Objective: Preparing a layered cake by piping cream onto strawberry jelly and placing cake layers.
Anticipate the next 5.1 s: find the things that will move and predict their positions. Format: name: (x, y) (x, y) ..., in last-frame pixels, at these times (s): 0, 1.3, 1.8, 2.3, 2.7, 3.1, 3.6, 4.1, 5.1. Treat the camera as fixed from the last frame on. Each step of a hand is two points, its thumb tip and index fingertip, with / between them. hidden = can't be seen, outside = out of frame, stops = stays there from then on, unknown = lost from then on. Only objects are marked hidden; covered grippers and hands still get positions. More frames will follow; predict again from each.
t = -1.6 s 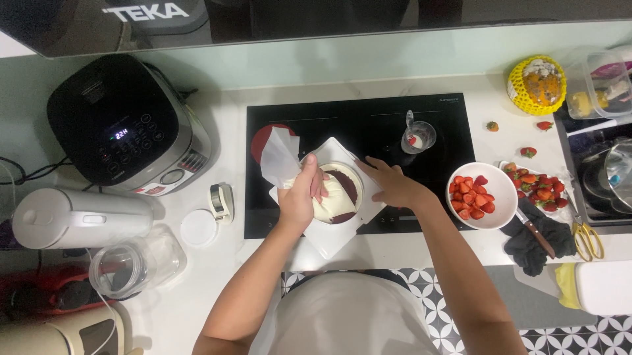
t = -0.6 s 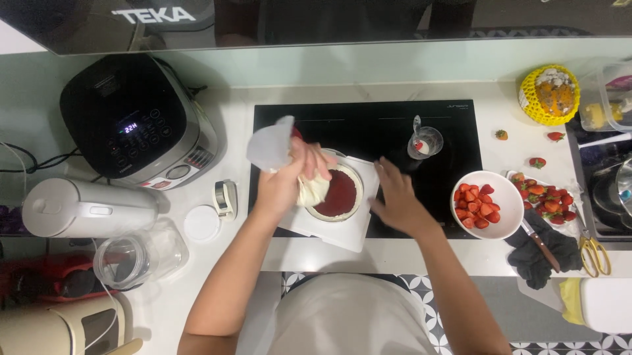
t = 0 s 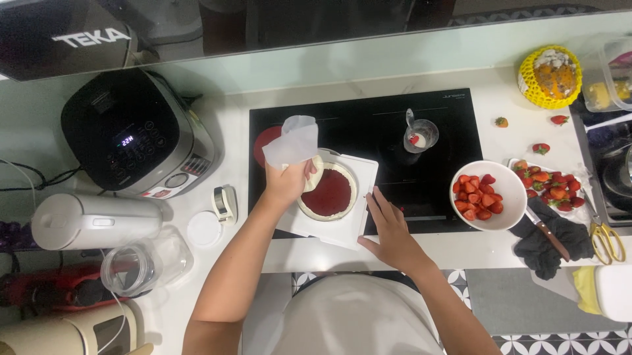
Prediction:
piping bag of cream: (299, 158) (307, 179) (341, 172) (341, 142) (322, 141) (313, 152) (329, 168) (326, 143) (346, 155)
left hand: (305, 147)/(310, 158) (312, 169)/(315, 176) (342, 166)/(342, 178) (336, 133)/(336, 144) (317, 129)/(317, 137) (310, 141)/(308, 149) (327, 157)/(327, 163) (324, 137)/(326, 140) (340, 149)/(345, 146)
right hand: (358, 241)/(366, 194) (346, 209)/(341, 194) (386, 206)/(383, 187) (396, 211)/(393, 192) (395, 213)/(391, 193) (393, 215)/(389, 195) (395, 214)/(390, 195) (401, 216)/(397, 196) (405, 213)/(401, 194)

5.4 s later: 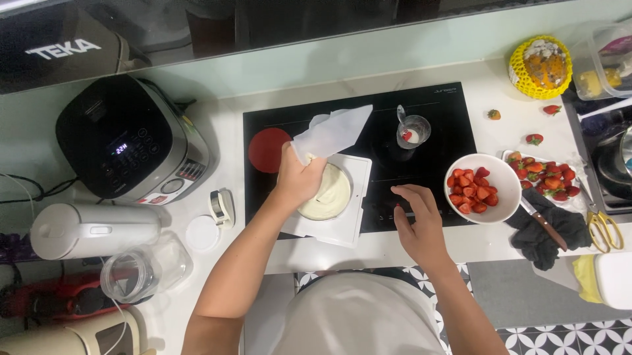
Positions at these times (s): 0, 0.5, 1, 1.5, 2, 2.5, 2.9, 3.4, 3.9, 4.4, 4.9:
piping bag of cream: (319, 150) (297, 161) (218, 186) (397, 207) (389, 193) (275, 200) stops
round red cake layer: (269, 150) (269, 150) (269, 150) (281, 151) (283, 150) (272, 126) (302, 170) (312, 186) (313, 189) stops
left hand: (323, 152)/(328, 153) (301, 153)/(304, 152) (364, 147)/(364, 130) (266, 151)/(253, 149) (277, 151)/(266, 148) (270, 122)/(257, 118) (289, 165)/(288, 157) (296, 189)/(294, 178) (298, 195)/(294, 173) (300, 196)/(297, 178) (299, 190)/(294, 180)
right hand: (398, 209)/(393, 189) (393, 207)/(388, 188) (357, 215)/(360, 158) (417, 234)/(434, 202) (400, 224)/(430, 201) (364, 182)/(381, 149) (329, 159)/(326, 153) (333, 179)/(333, 160) (333, 182)/(329, 159) (330, 186)/(328, 166) (327, 184)/(326, 162)

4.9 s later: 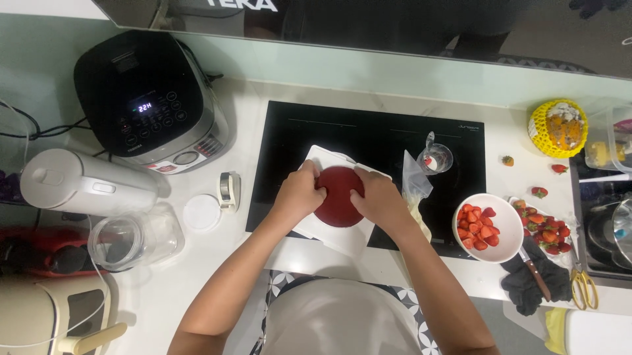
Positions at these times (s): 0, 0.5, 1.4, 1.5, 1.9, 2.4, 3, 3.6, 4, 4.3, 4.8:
left hand: (322, 190)/(318, 178) (315, 197)/(317, 190) (320, 187)/(335, 175) (314, 187)/(328, 176) (306, 198)/(312, 196) (304, 211)/(315, 209) (313, 227)/(326, 224) (328, 228)/(331, 228) (331, 229)/(320, 224) (331, 227)/(319, 222) (331, 190)/(329, 176)
right hand: (353, 191)/(356, 168) (363, 190)/(364, 179) (367, 195)/(354, 179) (366, 195)/(353, 180) (370, 197)/(359, 189) (377, 209)/(361, 203) (378, 225)/(353, 219) (369, 228)/(348, 226) (365, 202)/(351, 197) (356, 187)/(335, 174) (353, 187)/(334, 175)

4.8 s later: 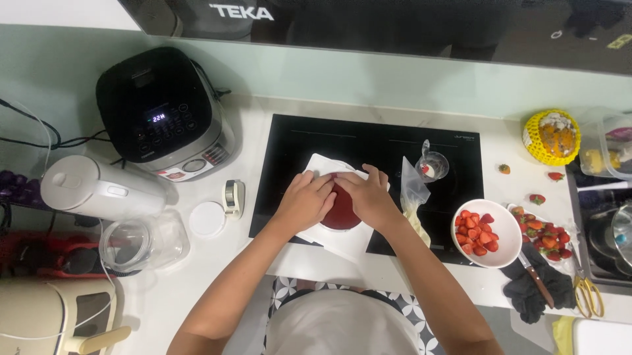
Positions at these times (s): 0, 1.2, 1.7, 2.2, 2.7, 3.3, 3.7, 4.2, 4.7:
white trash bin lid: (602, 338) (602, 338) (602, 338) outside outside (610, 342) (609, 340) stops
left hand: (334, 195)/(332, 183) (324, 211)/(322, 202) (357, 212)/(353, 205) (620, 338)/(609, 334) (601, 331)/(612, 326) (539, 314)/(538, 309) (376, 286)/(371, 289) (310, 231)/(321, 216) (309, 213)/(317, 194)
right hand: (355, 194)/(337, 183) (394, 237)/(384, 222) (587, 351)/(585, 336) (561, 350)/(573, 329) outside/(595, 344) (566, 333)/(566, 319) (500, 274)/(501, 262) (356, 214)/(354, 191) (354, 236)/(368, 176)

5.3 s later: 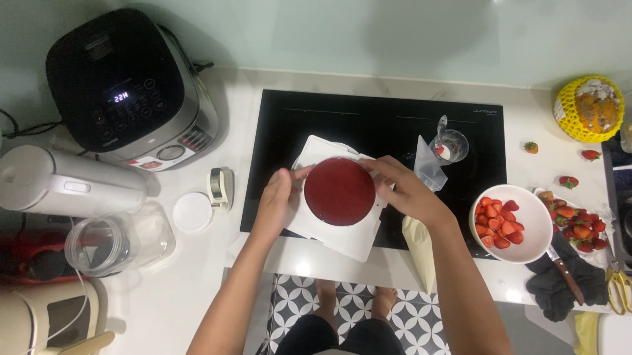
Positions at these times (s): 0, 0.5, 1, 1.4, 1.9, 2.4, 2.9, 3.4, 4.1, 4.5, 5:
left hand: (284, 169)/(315, 172) (299, 224)/(304, 203) (352, 259)/(326, 230) (386, 272)/(364, 234) (328, 233)/(306, 234) (300, 199)/(291, 184) (301, 190)/(293, 175) (301, 194)/(297, 190) (283, 181)/(287, 179) (296, 181)/(304, 184) (295, 178)/(307, 186)
right hand: (369, 191)/(361, 166) (386, 212)/(375, 189) (369, 239)/(376, 209) (390, 214)/(385, 202) (374, 181)/(375, 157) (375, 215)/(385, 193) (374, 200)/(390, 177) (376, 205)/(386, 180) (355, 209)/(378, 171) (365, 181)/(362, 189) (364, 177)/(361, 187)

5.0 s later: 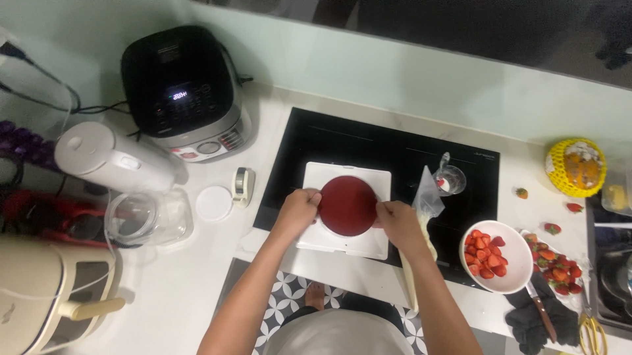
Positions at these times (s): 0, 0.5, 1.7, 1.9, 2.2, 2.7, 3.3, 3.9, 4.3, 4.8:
left hand: (319, 192)/(327, 200) (319, 189)/(322, 196) (323, 202)/(332, 193) (325, 199)/(332, 191) (328, 187)/(333, 177) (324, 185)/(330, 184) (323, 196)/(324, 202) (323, 197)/(327, 195) (322, 196)/(325, 197) (316, 194)/(323, 198)
right hand: (379, 201)/(374, 210) (379, 200)/(370, 208) (380, 208)/(378, 210) (381, 209)/(379, 209) (382, 197)/(385, 195) (386, 194)/(383, 189) (378, 203)/(374, 211) (382, 204)/(382, 213) stops

